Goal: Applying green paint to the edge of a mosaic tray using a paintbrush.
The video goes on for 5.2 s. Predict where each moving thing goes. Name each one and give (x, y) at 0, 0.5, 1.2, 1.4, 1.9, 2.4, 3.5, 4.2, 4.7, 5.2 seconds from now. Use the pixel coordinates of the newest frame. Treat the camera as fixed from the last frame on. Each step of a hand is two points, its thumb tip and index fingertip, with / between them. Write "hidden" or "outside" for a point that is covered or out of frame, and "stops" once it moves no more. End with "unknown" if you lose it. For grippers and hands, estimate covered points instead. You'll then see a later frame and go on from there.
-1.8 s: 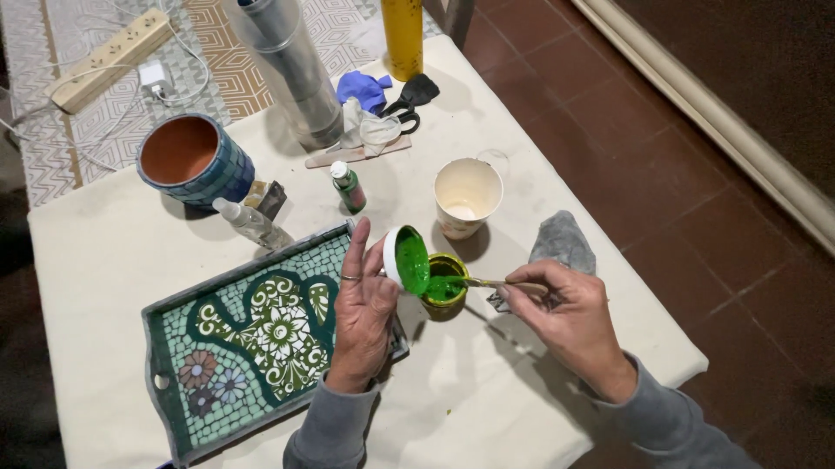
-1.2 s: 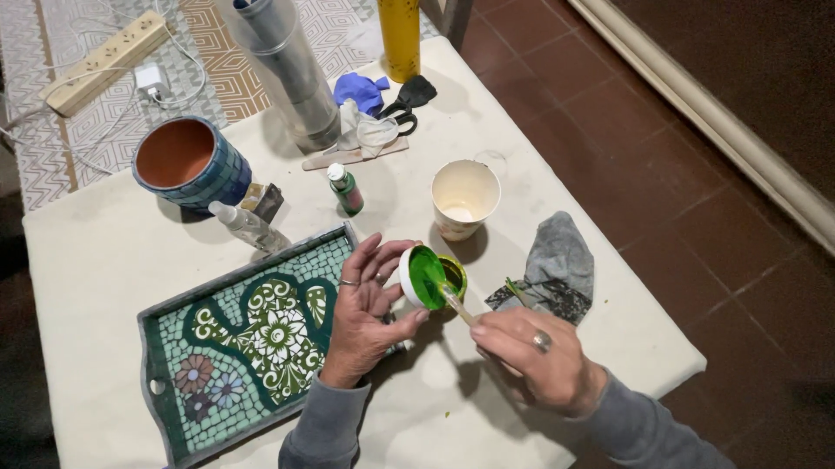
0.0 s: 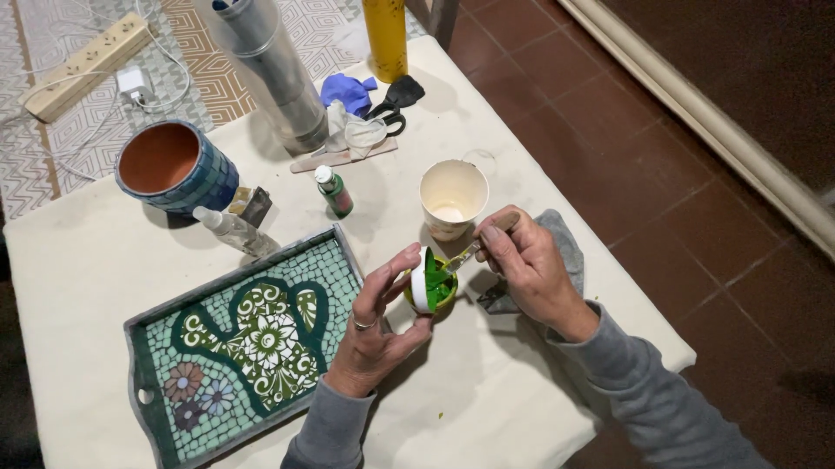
flat wooden-handled paintbrush: (472, 248) (464, 245) (469, 251) (477, 254) (468, 301) (478, 282) (462, 304) (445, 318) (473, 294) (469, 277)
left hand: (433, 320)/(397, 270) (430, 320)/(400, 267) (421, 306)/(414, 293) (420, 316)/(392, 282) (423, 305)/(368, 243) (423, 306)/(364, 239) (425, 319)/(382, 275) (423, 318)/(377, 271) stops
right hand: (487, 233)/(479, 237) (471, 233)/(467, 233) (477, 238)/(475, 242) (491, 246)/(483, 243) (481, 311)/(470, 308) (491, 283)/(484, 272) (466, 308)/(455, 295) (457, 349)/(447, 335) (486, 301)/(483, 286) (477, 285)/(473, 271)

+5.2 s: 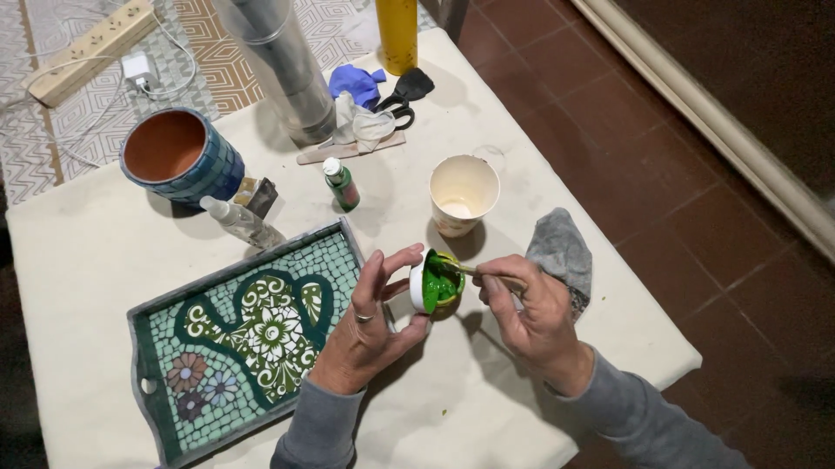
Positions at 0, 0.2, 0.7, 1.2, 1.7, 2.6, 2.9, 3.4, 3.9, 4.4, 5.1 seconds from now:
white jar lid with green paint: (424, 281) (428, 284) (431, 284) (436, 286) (430, 280) (431, 298) (426, 296) (426, 301) (427, 300) (423, 292) (420, 290)
flat wooden-handled paintbrush: (476, 272) (479, 268) (481, 252) (487, 252) (483, 258) (482, 315) (480, 299) (491, 316) (485, 313) (478, 316) (442, 321)
left hand: (425, 317)/(385, 258) (430, 320)/(392, 266) (429, 331)/(421, 266) (430, 310)/(379, 281) (438, 313)/(356, 263) (396, 316)/(387, 255) (395, 310)/(396, 247) (398, 307)/(418, 262) (400, 312)/(419, 259) (396, 301)/(411, 249) (393, 297)/(411, 254)
right hand: (484, 281)/(480, 267) (483, 277)/(475, 266) (496, 235)/(486, 243) (499, 226)/(496, 237) (515, 227)/(505, 234) (516, 324)/(494, 311) (502, 320)/(493, 306) (524, 324)/(503, 317) (515, 312)/(491, 305) (498, 329)/(485, 315) (461, 345)/(443, 327)

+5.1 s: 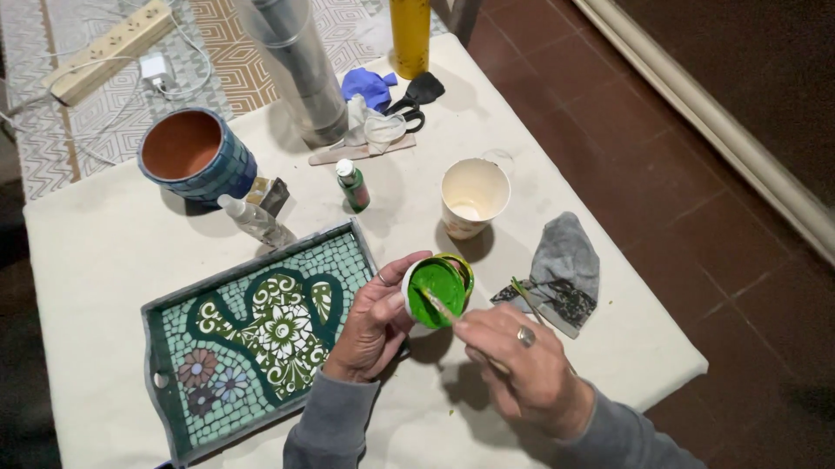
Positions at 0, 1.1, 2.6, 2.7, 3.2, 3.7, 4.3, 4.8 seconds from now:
white jar lid with green paint: (433, 292) (423, 289) (412, 305) (415, 308) (420, 307) stops
flat wooden-handled paintbrush: (457, 322) (461, 312) (448, 355) (451, 336) (447, 316) (457, 346) (462, 337) (440, 338)
left hand: (407, 298)/(425, 256) (396, 303)/(413, 252) (387, 319)/(405, 264) (390, 321)/(407, 267) (397, 323)/(414, 267) (397, 318)/(411, 264) stops
right hand: (475, 347)/(458, 328) (475, 331)/(470, 318) (480, 374)/(461, 365) (481, 363)/(465, 349) (463, 329)/(452, 318) (473, 361)/(457, 350) (481, 353)/(465, 343) (453, 369)/(444, 352)

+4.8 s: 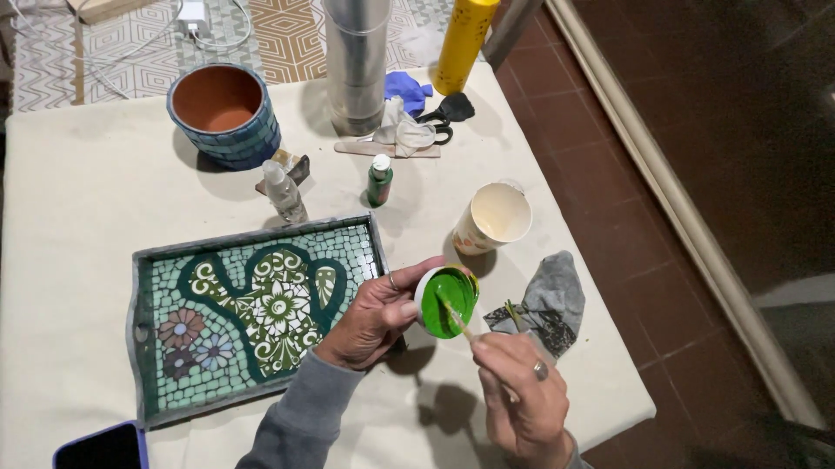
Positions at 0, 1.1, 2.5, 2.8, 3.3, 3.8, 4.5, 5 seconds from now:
white jar lid with green paint: (445, 301) (437, 297) (448, 300) (443, 296) (441, 299) (423, 267) (403, 297) (394, 319)
flat wooden-handled paintbrush: (471, 337) (495, 341) (485, 358) (481, 377) (500, 358) (525, 317) (552, 324) (545, 305)
yellow-green paint jar: (472, 280) (472, 280) (472, 280) (472, 280) (472, 280) (472, 280) (472, 280) (455, 311)
left hand: (416, 311)/(442, 261) (409, 308)/(431, 256) (420, 312)/(442, 259) (417, 307)/(436, 255) (415, 311)/(433, 257) (406, 288)/(385, 211) (398, 329)/(355, 238) (409, 338)/(327, 273)
right hand: (478, 369)/(474, 351) (513, 373)/(506, 357) (492, 401)/(492, 385) (488, 422)/(489, 406) (533, 396)/(517, 382) (567, 331)/(554, 321) (512, 359)/(521, 340) (426, 324)/(527, 293)

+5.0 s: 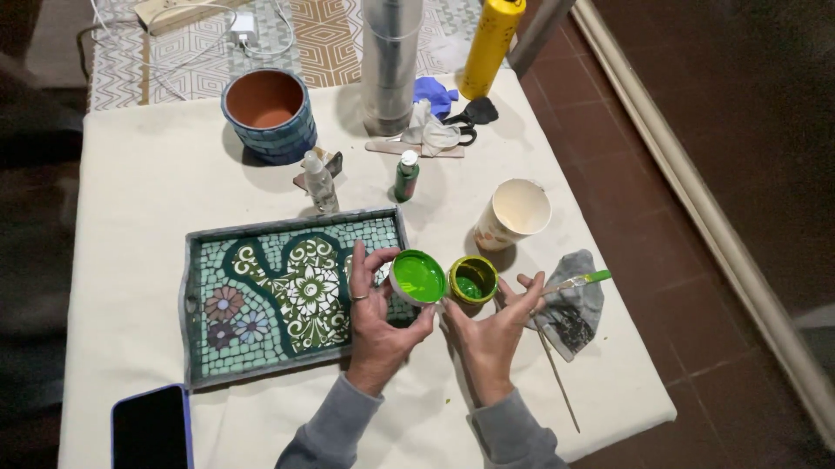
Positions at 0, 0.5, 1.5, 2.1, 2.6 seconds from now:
white jar lid with green paint: (417, 278) (456, 254) (422, 285) stops
flat wooden-handled paintbrush: (558, 287) (613, 290) (483, 334) (434, 296) (466, 267)
yellow-green paint jar: (472, 283) (512, 284) (490, 292) stops
left hand: (430, 308)/(359, 243) (470, 274)/(429, 214) (293, 328)/(274, 263) (198, 284)/(188, 320) (210, 314)/(203, 326)
right hand: (445, 303)/(541, 275) (489, 307)/(589, 270) (436, 386)/(459, 329) (414, 342)/(408, 312) (438, 318)/(440, 280)

